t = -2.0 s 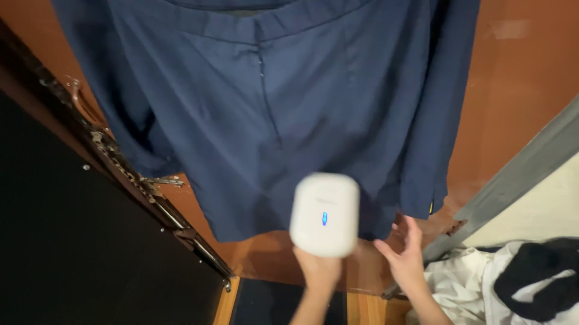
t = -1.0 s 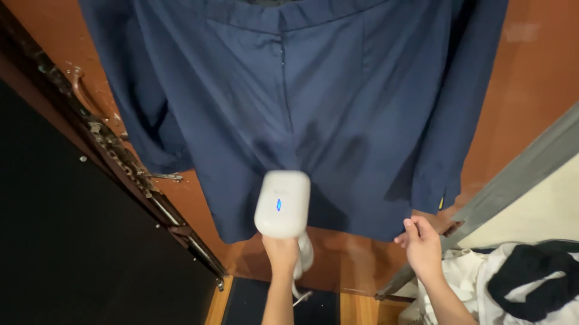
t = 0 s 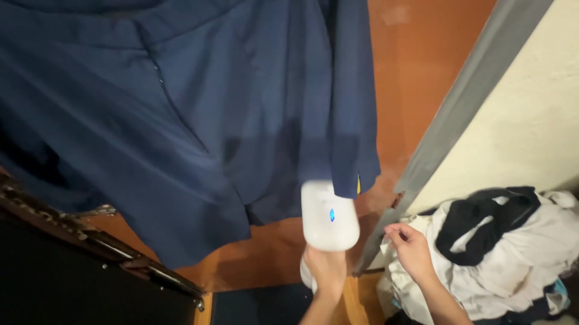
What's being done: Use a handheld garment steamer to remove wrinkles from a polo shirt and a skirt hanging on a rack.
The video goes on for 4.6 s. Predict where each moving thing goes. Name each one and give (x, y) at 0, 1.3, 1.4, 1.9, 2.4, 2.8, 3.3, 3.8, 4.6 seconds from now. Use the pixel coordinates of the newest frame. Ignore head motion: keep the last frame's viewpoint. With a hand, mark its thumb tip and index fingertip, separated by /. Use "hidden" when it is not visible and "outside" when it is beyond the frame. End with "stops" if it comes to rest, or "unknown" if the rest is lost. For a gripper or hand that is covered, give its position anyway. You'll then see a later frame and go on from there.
white handheld garment steamer: (329, 217) (233, 213) (194, 187) (234, 210) (197, 182) (179, 170) (54, 126) outside outside
navy blue skirt: (194, 135) (208, 143) (212, 119) (239, 143) (262, 151) (237, 163) (237, 163) (211, 152) (231, 139)
left hand: (339, 229)/(328, 222) (247, 224)/(235, 211) (213, 201)/(202, 184) (245, 221)/(235, 207) (219, 194)/(207, 178) (202, 191)/(193, 175) (109, 161)/(93, 144) (13, 116)/outside outside
right hand: (387, 230)/(384, 230) (329, 209)/(331, 205) (338, 209)/(340, 205) (368, 215)/(367, 211) (351, 229)/(361, 219) (263, 213)/(261, 194) (185, 36)/(166, 8) outside outside

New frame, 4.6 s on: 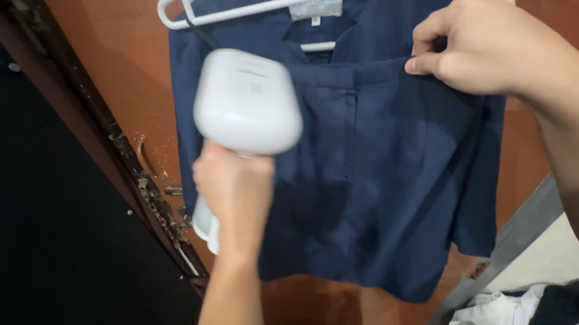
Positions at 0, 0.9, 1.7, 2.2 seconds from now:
white handheld garment steamer: (247, 104) (233, 93) (282, 107) (321, 147)
navy blue skirt: (357, 176) (370, 171) (379, 168) (380, 179)
left hand: (258, 129)/(235, 125) (260, 123)/(235, 126) (294, 135)/(275, 132) (320, 174)/(311, 169)
right hand: (416, 65)/(426, 63) (442, 52)/(445, 48) (444, 35)/(449, 36) (444, 43)/(448, 55)

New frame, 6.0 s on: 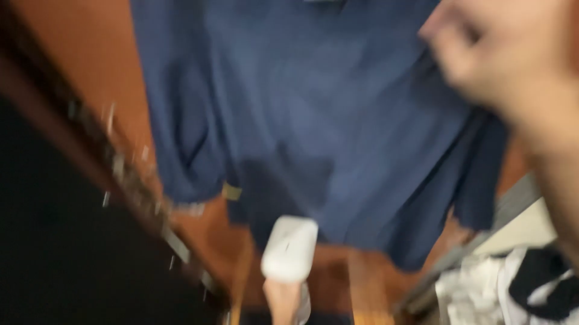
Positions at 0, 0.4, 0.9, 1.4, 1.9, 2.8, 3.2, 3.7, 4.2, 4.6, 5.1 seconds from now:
white handheld garment steamer: (289, 250) (312, 157) (440, 54) (412, 66) (363, 158) (314, 38) (141, 58) (305, 148) (293, 188) (237, 156) (267, 200)
navy blue skirt: (344, 135) (373, 167) (305, 138) (288, 149) (307, 163) (359, 140) (348, 146) (373, 163) (370, 156) (371, 154) (371, 144)
left hand: (298, 265)/(291, 254) (315, 179)/(309, 160) (440, 100)/(414, 76) (410, 112)/(384, 86) (370, 190)/(349, 171) (335, 88)/(309, 75) (196, 99)/(180, 99) (312, 172)/(306, 165) (298, 203)/(288, 187) (252, 170)/(229, 152) (287, 232)/(273, 219)
right hand: (436, 51)/(454, 44) (510, 12)/(518, 5) outside outside outside outside outside outside outside outside outside/(508, 12)

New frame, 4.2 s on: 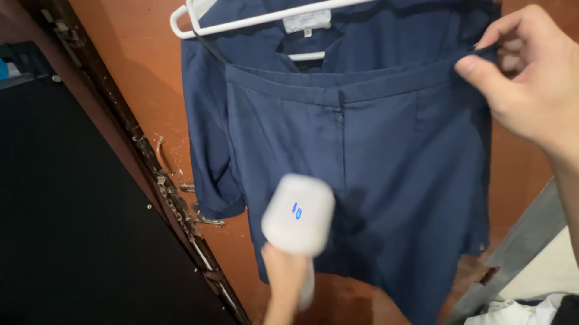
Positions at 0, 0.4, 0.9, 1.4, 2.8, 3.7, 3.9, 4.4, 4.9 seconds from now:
white handheld garment steamer: (298, 216) (250, 186) (279, 229) (279, 250) (344, 218) (334, 126) (327, 128) (262, 89) (215, 84)
navy blue skirt: (357, 185) (372, 187) (377, 179) (379, 190) (351, 171) (368, 179) (364, 176) (369, 171) (370, 166)
left hand: (301, 229)/(294, 216) (262, 198)/(245, 183) (296, 261)/(284, 248) (284, 261)/(274, 250) (350, 241)/(346, 235) (344, 150)/(336, 143) (344, 154)/(335, 144) (287, 112)/(269, 108) (246, 112)/(237, 115)
right hand: (467, 56)/(487, 49) (491, 46)/(510, 43) (498, 45)/(486, 61) (511, 64)/(511, 76) (457, 70)/(463, 70) (464, 28)/(471, 34) (467, 22)/(473, 28) (485, 18)/(485, 26) outside/(491, 2)

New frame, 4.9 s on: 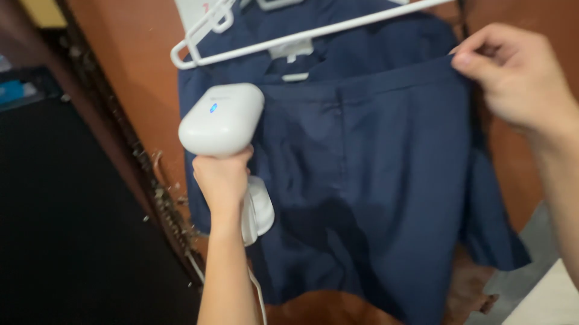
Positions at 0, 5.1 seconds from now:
navy blue skirt: (362, 194) (338, 186)
white plastic hanger with strap hooks: (308, 25) outside
right hand: (456, 57)/(454, 58) outside

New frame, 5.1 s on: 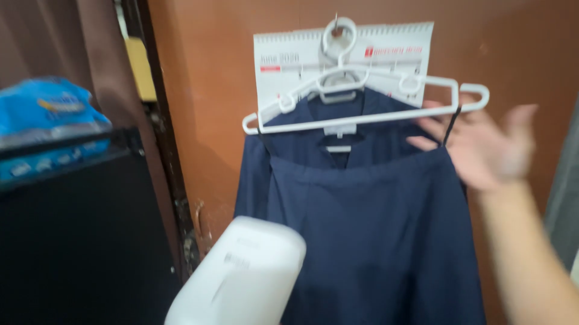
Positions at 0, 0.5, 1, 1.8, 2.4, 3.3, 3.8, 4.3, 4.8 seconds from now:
white handheld garment steamer: hidden (320, 233) (270, 205) (285, 201) (394, 209) (321, 217) (323, 263) outside (308, 282)
navy blue skirt: (371, 253) (369, 277) (365, 273) (379, 278) (397, 288) (396, 272) (392, 279) (390, 277) (386, 278)
white plastic hanger with strap hooks: (353, 99) (345, 150) stops
right hand: (514, 104)/(453, 96) (433, 182)/(437, 150) (456, 175)/(467, 158) (466, 163)/(473, 163) (460, 177)/(461, 175) (471, 171)/(469, 163) (472, 173)/(470, 169) (474, 174)/(474, 172) (472, 177)/(472, 176)

